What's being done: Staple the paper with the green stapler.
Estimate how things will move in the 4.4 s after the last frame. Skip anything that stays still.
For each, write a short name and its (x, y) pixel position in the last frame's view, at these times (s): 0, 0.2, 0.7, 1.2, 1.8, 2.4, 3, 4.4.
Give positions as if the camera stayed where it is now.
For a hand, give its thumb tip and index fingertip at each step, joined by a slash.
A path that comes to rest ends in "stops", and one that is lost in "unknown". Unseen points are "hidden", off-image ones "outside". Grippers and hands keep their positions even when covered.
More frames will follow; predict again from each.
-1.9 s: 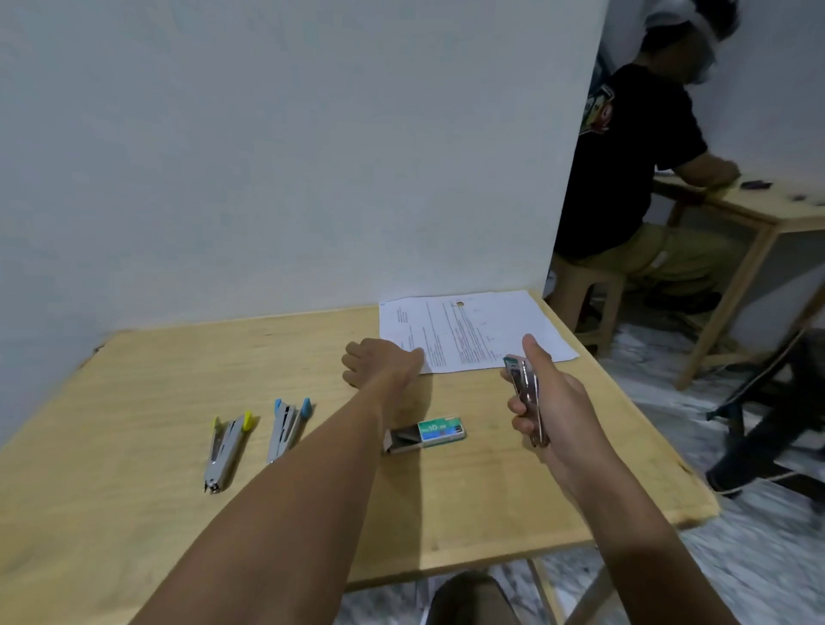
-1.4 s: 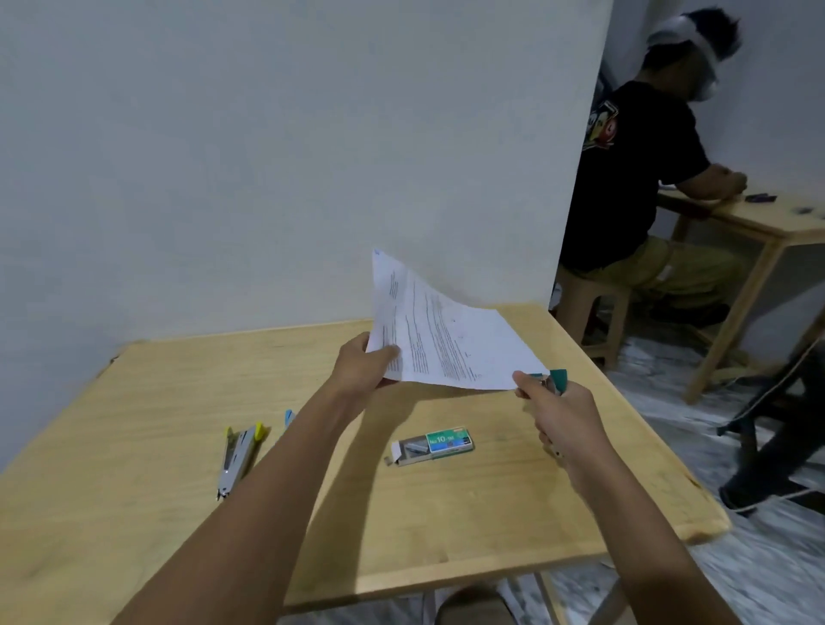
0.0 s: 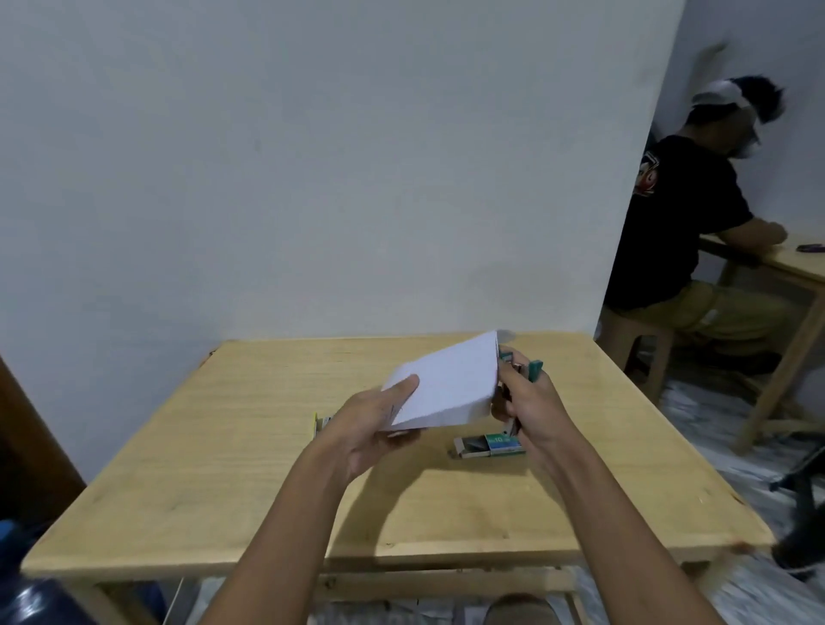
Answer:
white printed paper: (449, 381) (429, 376) (414, 387) (413, 399) (409, 401) (421, 412) (421, 415) (502, 353)
green-tipped metal stapler: (523, 381) (523, 391) (503, 419) (478, 478) (475, 479) (481, 482) (481, 485) (578, 373)
left hand: (419, 380)/(423, 390) (403, 367)/(402, 363) (422, 395)/(430, 404) (434, 405)/(439, 410) (434, 418)/(432, 431) (454, 437)/(451, 441) (438, 420)/(443, 425) (467, 350)/(463, 349)
right hand: (488, 352)/(480, 365) (482, 363)/(479, 370) (468, 398)/(464, 407) (464, 420)/(447, 446) (469, 422)/(445, 437) (469, 423)/(451, 437) (466, 427)/(452, 430) (549, 363)/(550, 368)

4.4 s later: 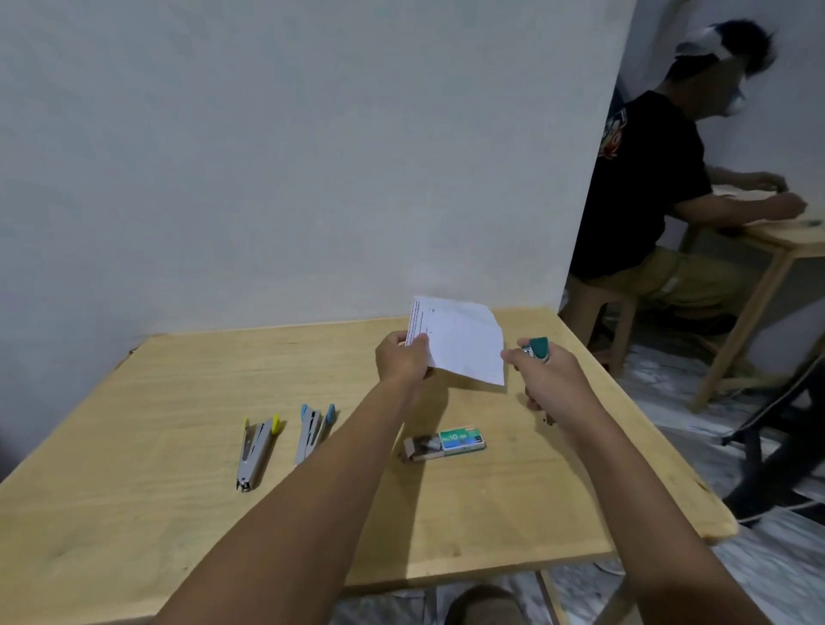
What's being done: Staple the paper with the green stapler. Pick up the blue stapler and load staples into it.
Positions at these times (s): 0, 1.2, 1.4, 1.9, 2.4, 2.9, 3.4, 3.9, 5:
green-tipped metal stapler: (538, 362) (409, 364) (389, 361) (387, 344) (387, 339) (383, 345) stops
blue-tipped metal stapler: (313, 430) (313, 430) (313, 430) (313, 430) (313, 430) (320, 414) (329, 419) (356, 453) (330, 523)
left hand: (421, 336)/(417, 335) (330, 417)/(325, 431) (323, 421)/(323, 427) (327, 421)/(323, 421) (330, 421)/(318, 399) (334, 414)/(309, 382) (330, 423)/(336, 412) (315, 441)/(340, 442) (338, 448)/(358, 475)
right hand: (507, 349)/(509, 354) (402, 371)/(417, 380) (392, 365)/(403, 369) (383, 335)/(398, 346) (392, 358)/(405, 346) (320, 397)/(325, 427) (346, 399)/(334, 401) (408, 388)/(393, 400) (345, 462)/(348, 466)

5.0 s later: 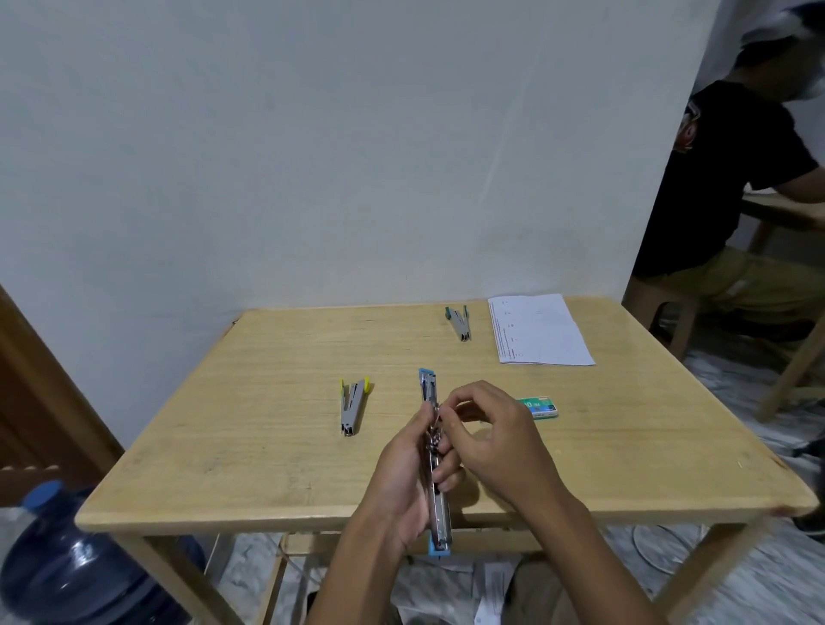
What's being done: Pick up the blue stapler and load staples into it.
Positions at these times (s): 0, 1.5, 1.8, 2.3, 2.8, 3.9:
blue-tipped metal stapler: (433, 457) (433, 450) (428, 449) (427, 449) (443, 390) (401, 446)
left hand: (435, 399)/(454, 422) (437, 399)/(456, 407) (435, 398)/(454, 399) (435, 400)/(451, 406) (439, 387)/(436, 409) (410, 404)/(427, 407)
right hand: (443, 411)/(446, 413) (451, 384)/(427, 383) (464, 377)/(429, 378) (468, 381)/(430, 394) (458, 398)/(437, 392) (460, 391)/(461, 410)

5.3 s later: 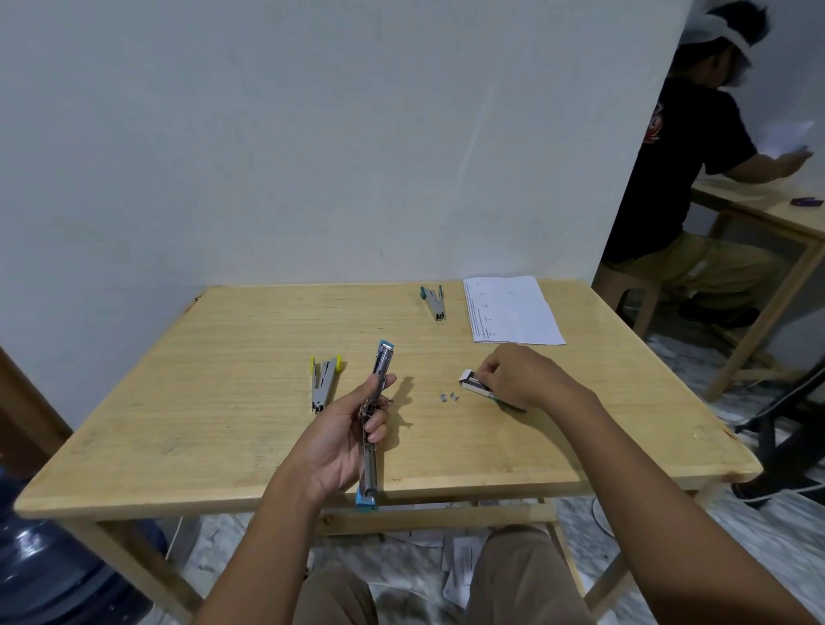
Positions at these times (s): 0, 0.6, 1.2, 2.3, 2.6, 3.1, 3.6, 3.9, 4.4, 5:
small strip of staples: hidden (476, 347) (384, 380) (378, 375) (376, 371) (375, 390) hidden hidden hidden hidden
left hand: (381, 378)/(400, 381) (383, 378)/(400, 381) (382, 380)/(394, 387) (380, 380)/(387, 394) (377, 378)/(386, 396) (375, 381)/(386, 393) stops
right hand: (487, 375)/(487, 391) (478, 349)/(479, 358) (391, 382)/(379, 375) (378, 376)/(380, 364) (378, 377)/(373, 362) (387, 390)/(370, 388) (389, 379)/(379, 361) (389, 382)/(377, 369) (379, 385)/(379, 381) (377, 384)/(373, 378)

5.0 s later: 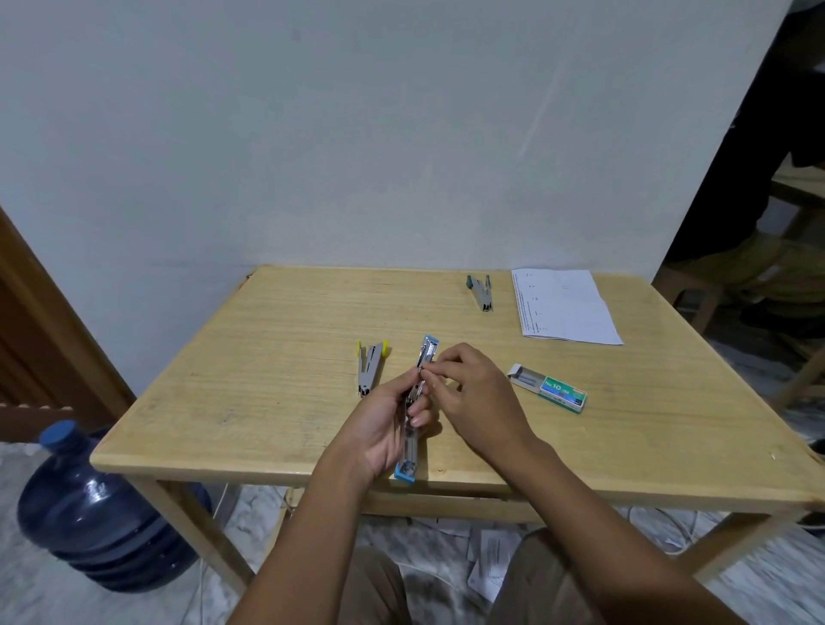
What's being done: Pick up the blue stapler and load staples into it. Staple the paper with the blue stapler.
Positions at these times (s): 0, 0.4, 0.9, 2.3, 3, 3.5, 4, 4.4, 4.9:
white printed paper: (563, 305) (563, 305) (563, 305) (563, 305) (566, 303) (583, 298) (554, 286) (512, 258) (463, 289)
blue-tipped metal stapler: (415, 408) (414, 408) (416, 408) (511, 365) (652, 320) (677, 326) (640, 301) (593, 307) (573, 334)
left hand: (422, 369)/(437, 378) (421, 368)/(437, 380) (421, 365)/(439, 369) (469, 351)/(488, 370) (548, 313)/(518, 311) (544, 302)/(542, 302) (488, 269)/(478, 262) (471, 269)/(420, 294) (464, 285)/(474, 276)
right hand: (425, 373)/(421, 367) (425, 362)/(421, 363) (418, 415)/(422, 405) (526, 322)/(503, 333) (628, 293)/(622, 314) (646, 304)/(642, 312) (605, 268)/(616, 291) (552, 270)/(561, 296) (533, 299)/(533, 303)

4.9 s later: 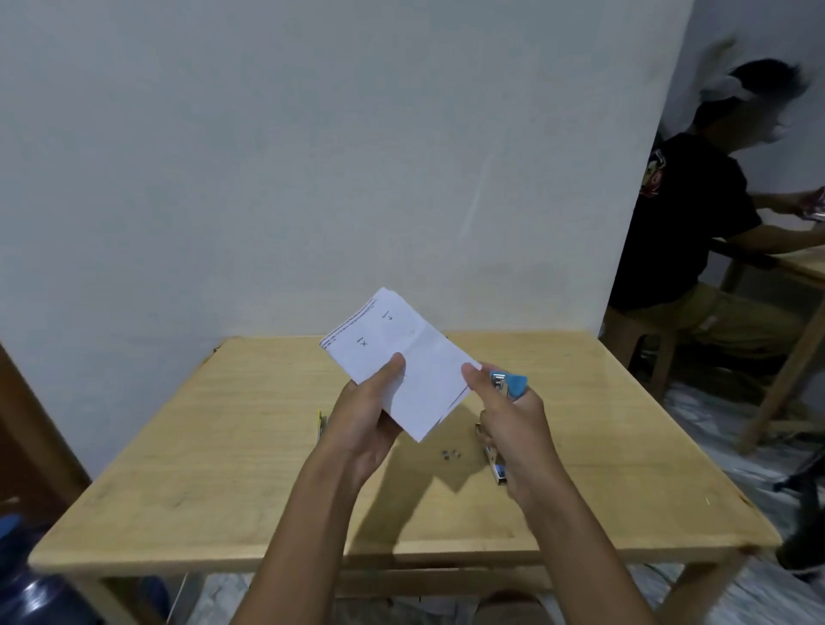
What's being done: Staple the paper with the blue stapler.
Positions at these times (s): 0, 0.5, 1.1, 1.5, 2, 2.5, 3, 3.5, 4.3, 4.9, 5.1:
white printed paper: (402, 361) (396, 372) (382, 358) (383, 358) (388, 365) (390, 371) (391, 374) (390, 373) (482, 359) (496, 351) (498, 350)
blue-tipped metal stapler: (505, 397) (498, 412) (477, 441) (455, 454) (451, 455) (442, 465) (455, 461) (455, 460) (552, 401) (572, 376) (564, 388)
left hand: (405, 356)/(415, 347) (414, 384)/(418, 374) (412, 396)/(408, 391) (407, 401)/(408, 392) (408, 415)/(401, 405) (407, 421)/(401, 414) (418, 426)/(412, 413) (408, 417)/(410, 410) (463, 376)/(464, 380) (483, 370)/(479, 371) (491, 359)/(476, 347)
right hand: (467, 366)/(469, 369) (461, 386)/(459, 383) (446, 394)/(448, 415) (434, 398)/(423, 419) (444, 403)/(423, 421) (429, 415)/(418, 433) (437, 412)/(421, 420) (436, 409)/(424, 415) (520, 373)/(522, 392) (542, 352)/(547, 369) (540, 371)/(547, 382)

